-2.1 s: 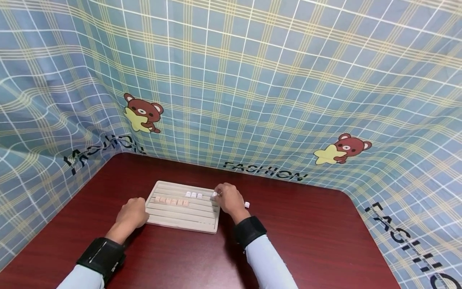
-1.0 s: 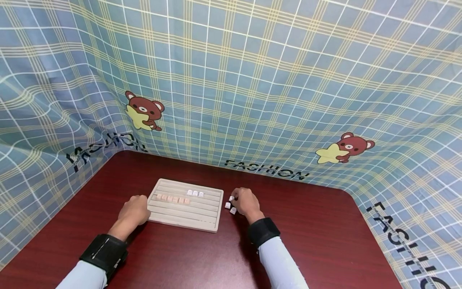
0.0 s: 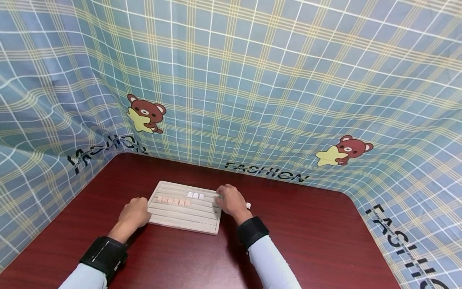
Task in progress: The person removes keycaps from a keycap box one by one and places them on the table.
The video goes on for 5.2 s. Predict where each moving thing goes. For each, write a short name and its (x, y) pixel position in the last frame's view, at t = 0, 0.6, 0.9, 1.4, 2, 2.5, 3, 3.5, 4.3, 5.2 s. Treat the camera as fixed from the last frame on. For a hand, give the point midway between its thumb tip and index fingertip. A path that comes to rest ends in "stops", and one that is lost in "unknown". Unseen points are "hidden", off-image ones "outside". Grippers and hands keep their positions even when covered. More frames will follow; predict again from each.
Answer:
white keycap: (201, 196) (201, 196) (201, 196) (201, 196) (202, 196) (213, 197) (223, 210) (227, 224) (227, 228) (228, 228)
right hand: (217, 197) (204, 198) (201, 198) (201, 198) (201, 198) (212, 199) (223, 212) (228, 225) (227, 228) (206, 200)

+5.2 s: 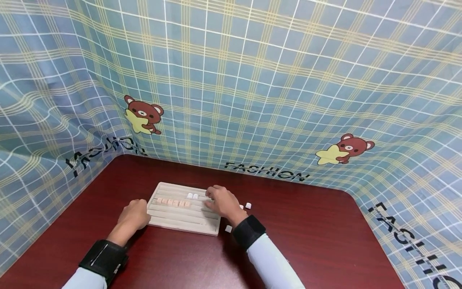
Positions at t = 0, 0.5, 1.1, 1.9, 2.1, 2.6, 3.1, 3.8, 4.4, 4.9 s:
white keycap: (196, 196) (196, 196) (195, 196) (195, 196) (198, 197) (226, 212) (236, 226) (237, 230) stops
right hand: (206, 201) (196, 199) (194, 198) (195, 197) (198, 198) (225, 214) (236, 229) (237, 230) (215, 208) (193, 194)

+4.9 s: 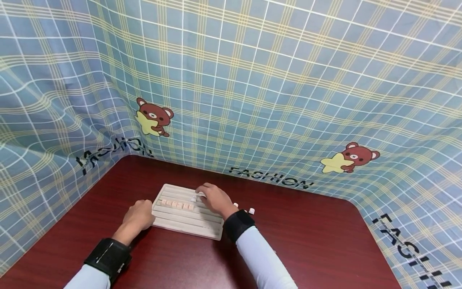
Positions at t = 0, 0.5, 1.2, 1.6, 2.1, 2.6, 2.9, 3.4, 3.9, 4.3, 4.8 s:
white keycap: (194, 199) (194, 199) (196, 199) (207, 200) (229, 215) (242, 225) (243, 227) (243, 227) hidden hidden hidden
right hand: (198, 197) (191, 201) (194, 202) (205, 203) (226, 217) (241, 227) (242, 230) (242, 226) (223, 214) (203, 207) (192, 207)

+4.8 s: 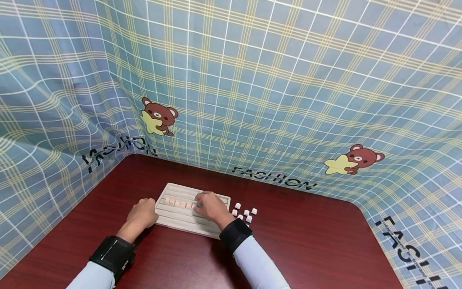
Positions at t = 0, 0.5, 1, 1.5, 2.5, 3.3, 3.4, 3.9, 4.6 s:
peach keycap: (194, 206) (194, 206) (194, 205) (204, 208) (248, 220) (253, 227) (253, 227) hidden hidden
right hand: (195, 206) (194, 208) (194, 208) (203, 209) (249, 224) (254, 230) (254, 230) (244, 221) (203, 207)

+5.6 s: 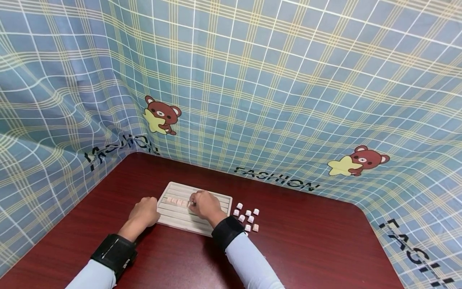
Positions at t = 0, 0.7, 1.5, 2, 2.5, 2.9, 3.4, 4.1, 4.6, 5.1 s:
peach keycap: (190, 204) (191, 204) (224, 217) (246, 225) (252, 234) (252, 235) hidden hidden (252, 236) (252, 236)
right hand: (191, 206) (192, 206) (224, 218) (245, 227) (252, 237) (252, 238) (243, 227) (198, 208) (189, 208) (186, 206)

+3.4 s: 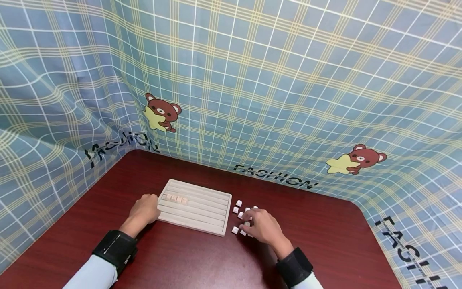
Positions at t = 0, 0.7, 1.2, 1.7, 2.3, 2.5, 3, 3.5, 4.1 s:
peach keycap: (185, 200) (185, 200) (184, 200) (185, 200) (186, 199) (192, 202) (215, 210) (245, 218) (255, 225)
right hand: (242, 224) (198, 205) (189, 205) (186, 203) (187, 202) (192, 204) (215, 211) (246, 222) (256, 228)

